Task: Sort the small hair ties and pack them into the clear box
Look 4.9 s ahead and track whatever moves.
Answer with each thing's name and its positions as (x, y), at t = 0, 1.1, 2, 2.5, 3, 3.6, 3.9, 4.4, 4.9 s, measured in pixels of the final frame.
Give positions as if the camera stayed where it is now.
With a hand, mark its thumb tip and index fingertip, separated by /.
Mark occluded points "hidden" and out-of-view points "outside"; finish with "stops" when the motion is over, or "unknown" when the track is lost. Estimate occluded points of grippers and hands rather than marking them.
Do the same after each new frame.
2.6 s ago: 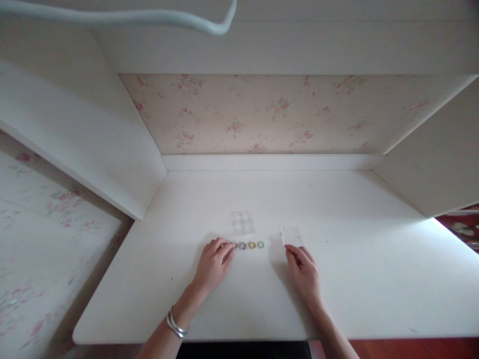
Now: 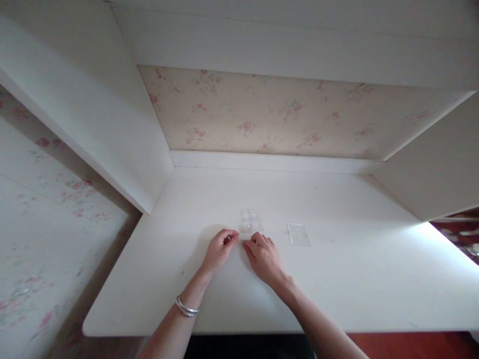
small pink hair tie: hidden (246, 243) (253, 223) hidden hidden hidden hidden hidden hidden
small pink hair tie: hidden hidden (247, 243) (247, 243) (245, 243) (243, 243) (246, 241) (252, 227) hidden
left hand: (238, 236)/(240, 235) (246, 246)/(249, 246) (254, 219)/(254, 220) (234, 233)/(235, 233) (235, 235)/(238, 238) (237, 238)/(240, 239) (237, 239)/(240, 240) (241, 250)/(245, 249) (241, 243)/(243, 246)
right hand: (247, 245)/(243, 245) (285, 241)/(281, 240) (295, 248)/(287, 247) (268, 257)/(262, 252) (248, 249)/(244, 248) (246, 247)/(244, 248) (250, 243)/(246, 244) (255, 227)/(253, 228) (278, 240)/(274, 239)

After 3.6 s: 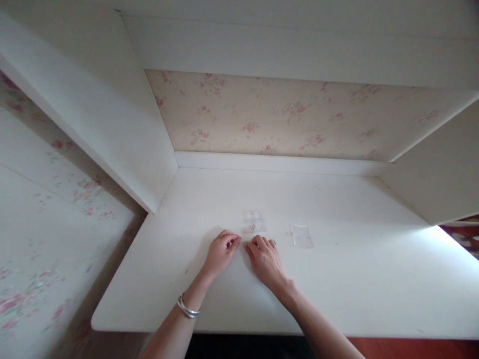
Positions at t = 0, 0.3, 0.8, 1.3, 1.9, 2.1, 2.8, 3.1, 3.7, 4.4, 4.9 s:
small pink hair tie: (246, 243) (249, 242) (255, 227) hidden hidden hidden hidden hidden hidden hidden hidden
small pink hair tie: hidden hidden hidden (246, 243) (257, 224) (255, 226) hidden hidden hidden hidden hidden
left hand: (240, 238)/(243, 240) (240, 240)/(243, 241) (244, 250)/(248, 249) (244, 243)/(246, 246) (257, 221)/(257, 224) (253, 222)/(253, 223) (237, 230)/(238, 231) (239, 232)/(241, 234) (242, 235)/(245, 238) (259, 247)/(262, 246) (262, 244)/(265, 244)
right hand: (249, 248)/(247, 249) (253, 244)/(249, 244) (258, 228)/(256, 229) (281, 241)/(277, 240) (290, 246)/(284, 246) (290, 247)/(284, 246) (247, 249)/(246, 252) (249, 245)/(246, 247) (271, 228)/(266, 228) (285, 240)/(280, 238) (285, 240)/(279, 239)

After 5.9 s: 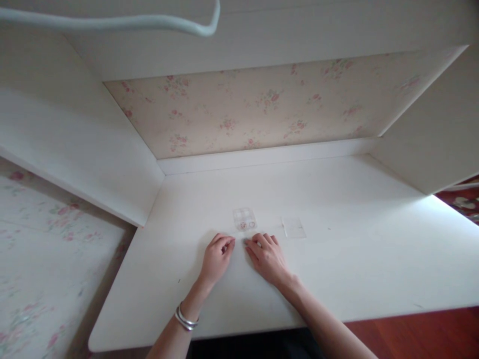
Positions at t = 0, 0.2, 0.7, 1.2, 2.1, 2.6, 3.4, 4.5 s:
small purple hair tie: hidden (245, 242) (244, 243) (250, 225) hidden hidden hidden hidden
small blue-gray hair tie: hidden hidden hidden hidden hidden hidden (251, 241) (250, 225)
left hand: (233, 242)/(237, 242) (233, 243)/(237, 242) (232, 245)/(237, 245) (232, 246)/(237, 247) (245, 248)/(247, 248) (246, 244)/(248, 246) (233, 235)/(235, 236) (228, 240)/(231, 242)
right hand: (250, 248)/(246, 244) (248, 247)/(246, 246) (248, 245)/(245, 243) (253, 224)/(250, 221) (269, 246)/(264, 246) (271, 245)/(265, 247) (258, 248)/(253, 244) (252, 224)/(248, 226)

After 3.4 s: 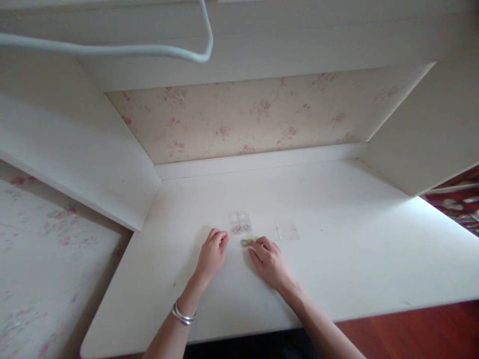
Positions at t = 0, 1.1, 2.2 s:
small blue-gray hair tie: (245, 242) (245, 227) hidden
left hand: (228, 236)/(230, 238) (223, 242)/(227, 244) (239, 249)/(241, 252)
right hand: (253, 250)/(248, 246) (247, 226)/(243, 228) (264, 240)/(260, 240)

